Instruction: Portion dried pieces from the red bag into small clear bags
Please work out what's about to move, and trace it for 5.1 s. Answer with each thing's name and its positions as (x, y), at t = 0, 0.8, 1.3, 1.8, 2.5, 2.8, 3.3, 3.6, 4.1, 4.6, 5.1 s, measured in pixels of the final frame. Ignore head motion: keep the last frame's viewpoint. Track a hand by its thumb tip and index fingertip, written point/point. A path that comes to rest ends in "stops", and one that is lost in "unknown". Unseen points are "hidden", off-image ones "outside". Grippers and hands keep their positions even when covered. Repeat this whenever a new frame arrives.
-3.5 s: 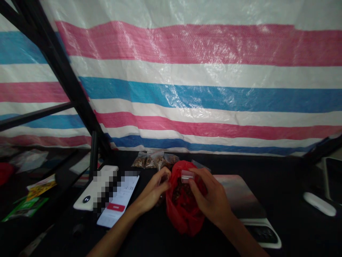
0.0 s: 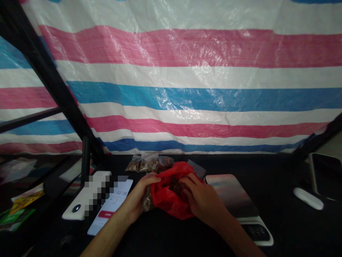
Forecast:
red plastic bag of dried pieces: (173, 193) (176, 197) (179, 198) (178, 196) (180, 204) (180, 204) (180, 204) (180, 204) (180, 202) (177, 200) (177, 199)
small clear scoop cup: (183, 188) (182, 190) (181, 190) (182, 185) (181, 180) (172, 188) (173, 185) (180, 180) (182, 189) stops
small clear zip bag: (148, 198) (154, 192) (157, 193) (157, 185) (164, 189) (166, 193) (165, 192) (161, 187) (161, 186) (158, 188) (157, 193)
left hand: (162, 178)/(160, 176) (167, 187)/(162, 184) (168, 191)/(165, 186) (170, 179)/(164, 179) (175, 187)/(172, 182) (178, 192)/(176, 187) (177, 190)/(175, 186) (170, 180)/(168, 183) (174, 185)/(165, 182) stops
right hand: (187, 188)/(179, 183) (189, 193)/(182, 188) (187, 200)/(181, 189) (187, 192)/(180, 185) (184, 185)/(179, 176) (180, 192)/(168, 184) (180, 190)/(172, 179) (185, 184)/(180, 176) (186, 188)/(177, 185) (188, 188)/(177, 182) (185, 192)/(175, 184)

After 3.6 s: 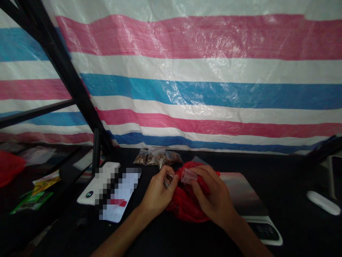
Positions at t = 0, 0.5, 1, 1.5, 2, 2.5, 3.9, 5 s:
small clear scoop cup: (189, 176) (189, 185) (189, 183) (187, 184) (188, 178) (181, 182) (187, 185) (187, 185)
small clear zip bag: (168, 182) (168, 181) (165, 183) (164, 187) (168, 183) (174, 187) (242, 189) (242, 192)
left hand: (177, 176)/(175, 178) (181, 181)/(172, 178) (177, 183)/(170, 179) (179, 182)/(172, 179) (177, 177)/(174, 176) (183, 188)/(183, 177) (181, 188)/(184, 178) (163, 173)/(170, 175)
right hand: (193, 181)/(188, 172) (192, 184)/(184, 181) (195, 185)/(184, 178) (192, 189)/(182, 180) (192, 180)/(186, 172) (186, 186)/(177, 176) (244, 191)/(235, 180) (252, 201)/(237, 179)

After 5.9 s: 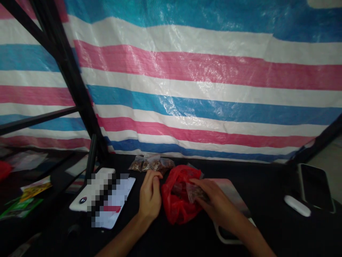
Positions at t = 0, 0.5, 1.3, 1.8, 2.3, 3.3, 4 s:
small clear zip bag: (196, 193) (202, 190) (226, 195) (226, 195) (223, 193) (221, 190) (225, 193)
left hand: (156, 175)/(163, 180) (156, 175)/(163, 181) (157, 174)/(163, 180) (155, 173)/(161, 179) (155, 174)/(161, 179) (154, 173)/(161, 179) (177, 194)/(178, 177)
right hand: (199, 196)/(189, 183) (202, 193)/(195, 181) (248, 192)/(241, 186) (236, 200)/(224, 183) (225, 197)/(216, 185) (221, 194)/(211, 182) (238, 183)/(228, 175)

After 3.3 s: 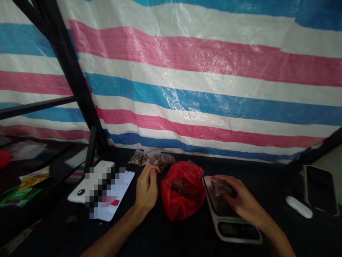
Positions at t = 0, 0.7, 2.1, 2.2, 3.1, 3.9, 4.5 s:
red plastic bag of dried pieces: (183, 191) (185, 191) (183, 198) (183, 197) (189, 197) stops
small clear zip bag: (222, 188) (226, 191) (201, 196) (201, 194) (225, 190) (223, 189) (204, 192)
left hand: (153, 168)/(160, 174) (176, 190)/(178, 173) (169, 177)/(171, 172) (169, 177)/(171, 172) (168, 178)/(172, 173) (163, 174)/(170, 175) (163, 175)/(170, 176)
right hand: (222, 192)/(212, 179) (240, 181)/(230, 173) (201, 198)/(190, 182) (201, 198)/(190, 181) (238, 187)/(226, 171) (230, 199)/(215, 176) (206, 193)/(196, 181)

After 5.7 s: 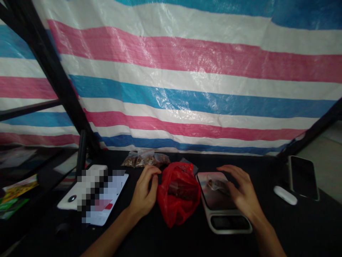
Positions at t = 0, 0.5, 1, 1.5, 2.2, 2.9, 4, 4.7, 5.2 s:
small clear zip bag: (218, 185) (218, 185) (171, 177) (169, 184) (171, 186) (172, 189) (152, 168) stops
small clear zip bag: hidden hidden hidden hidden hidden hidden (186, 164) (165, 180) (156, 183)
left hand: (156, 175)/(162, 175) (157, 178)/(163, 179) (170, 183)/(171, 174) (163, 178)/(169, 179) (166, 177)/(170, 182) (170, 182)/(173, 185) (148, 167)/(149, 163) (164, 174)/(167, 164) (151, 174)/(156, 175)
right hand: (229, 182)/(218, 171) (221, 186)/(211, 173) (175, 178)/(175, 165) (176, 175)/(176, 180) (176, 176)/(176, 180) (173, 181)/(173, 186) (190, 166)/(186, 162) (173, 183)/(169, 177) (177, 184)/(171, 178)

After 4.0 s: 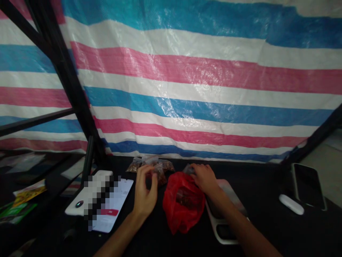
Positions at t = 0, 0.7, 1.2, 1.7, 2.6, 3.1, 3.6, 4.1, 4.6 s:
red plastic bag of dried pieces: (183, 201) (183, 201) (181, 202) (185, 195) (189, 206) (178, 211) (175, 206) (182, 211) (187, 218)
small clear scoop cup: (182, 196) (182, 196) (182, 196) (182, 196) (182, 196) (185, 222) (179, 224) (181, 197) (180, 213)
small clear zip bag: (189, 170) (171, 185) (162, 189) (175, 225) (148, 217) (157, 233) (166, 249) (148, 246) (157, 232)
left hand: (154, 172)/(155, 168) (170, 179)/(172, 170) (157, 179)/(161, 180) (183, 220)/(170, 222) (166, 210)/(148, 206) unknown
right hand: (193, 173)/(189, 168) (178, 189)/(175, 183) (181, 190)/(175, 184) (193, 184)/(184, 176) (191, 185)/(184, 177) (192, 222)/(179, 217) (187, 228)/(178, 222) (192, 202)/(183, 194) (186, 211)/(179, 207)

